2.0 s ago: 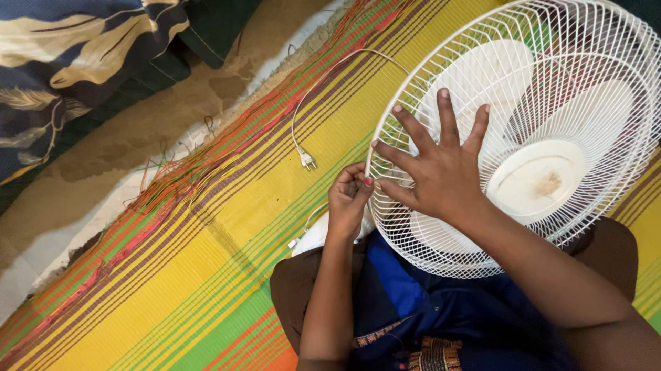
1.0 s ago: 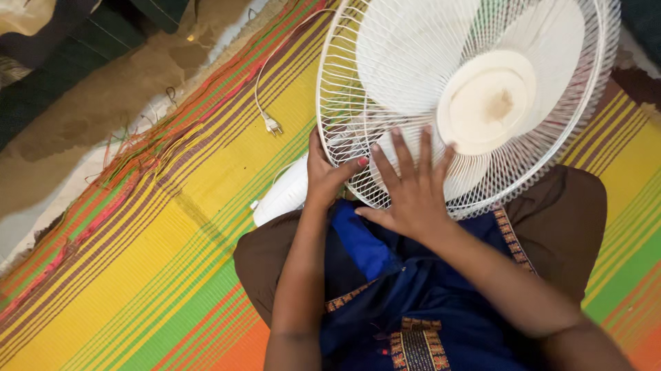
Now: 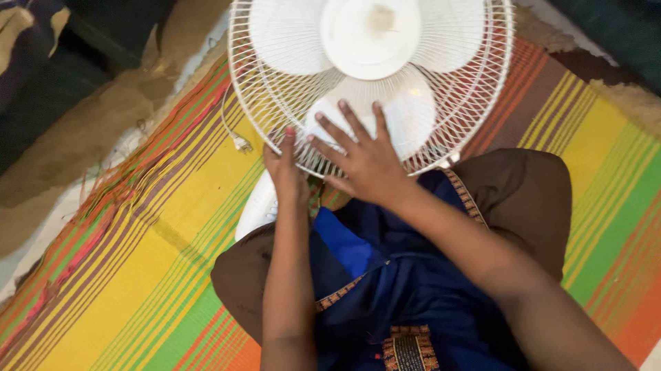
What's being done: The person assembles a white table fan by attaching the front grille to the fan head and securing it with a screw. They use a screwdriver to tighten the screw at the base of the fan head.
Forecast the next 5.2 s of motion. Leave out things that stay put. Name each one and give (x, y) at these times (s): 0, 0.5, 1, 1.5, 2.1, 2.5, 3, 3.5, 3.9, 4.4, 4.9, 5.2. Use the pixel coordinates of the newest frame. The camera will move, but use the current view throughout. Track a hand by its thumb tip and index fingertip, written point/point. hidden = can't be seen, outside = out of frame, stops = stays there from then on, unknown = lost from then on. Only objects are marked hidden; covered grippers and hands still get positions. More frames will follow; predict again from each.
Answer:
white table fan: (367, 62) (358, 55) (361, 52) (373, 54) (395, 89) (391, 93) (400, 90) (395, 98) stops
left hand: (289, 131)/(283, 121) (282, 131)/(278, 118) (285, 136)/(286, 128) (300, 133)/(285, 132) (310, 139)/(287, 124) (313, 152)/(285, 144) (322, 145)/(274, 121) (301, 129)/(279, 114) (298, 129)/(281, 117) (294, 132)/(281, 116) (312, 135)/(285, 119) (311, 138)/(283, 121)
right hand: (328, 179)/(309, 138) (381, 173)/(360, 158) (454, 127)/(458, 104) (465, 136)/(470, 109) (526, 86)/(497, 84) (525, 81)/(496, 81) (539, 52)/(504, 52) outside outside/(518, 10) outside outside outside

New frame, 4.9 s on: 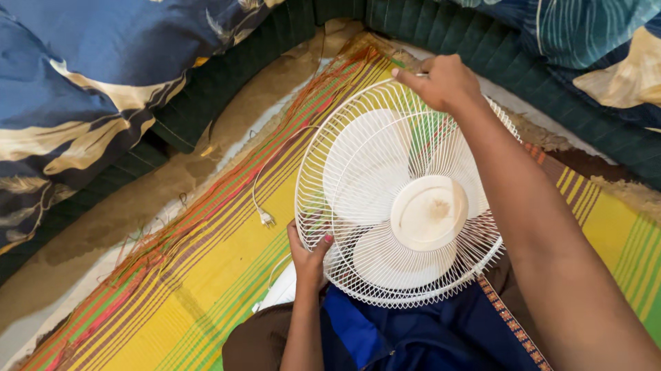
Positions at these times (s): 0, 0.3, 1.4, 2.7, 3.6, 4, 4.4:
white table fan: (408, 206) (408, 209) (410, 191) (409, 154) (431, 151) (419, 145) (439, 149)
left hand: (331, 235)/(307, 216) (330, 236)/(306, 217) (379, 283)/(340, 247) (348, 190)/(318, 189) (430, 131)/(380, 125) (354, 228)/(335, 219) (338, 202)/(303, 194)
right hand: (394, 75)/(421, 71) (406, 76)/(419, 79) (524, 187)/(502, 179) (516, 176)/(504, 159) (525, 163)/(505, 149) (530, 165)/(507, 151) (532, 165)/(503, 149)

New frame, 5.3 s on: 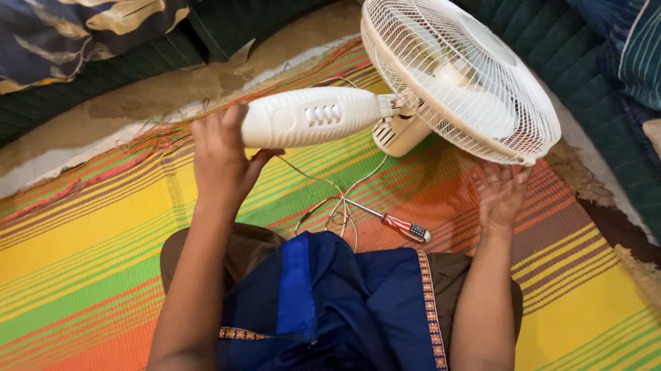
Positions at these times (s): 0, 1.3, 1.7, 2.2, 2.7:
white table fan: (429, 93) (372, 75) (345, 80) (341, 76) (346, 82)
left hand: (280, 151)/(241, 106) (263, 150)/(224, 126) (216, 164)/(201, 155) (217, 178)/(202, 170) (212, 175)/(204, 166)
right hand: (521, 174)/(522, 151) (431, 187)/(449, 166) (408, 194)/(420, 176) (342, 148)/(329, 147) (320, 121)/(319, 118)

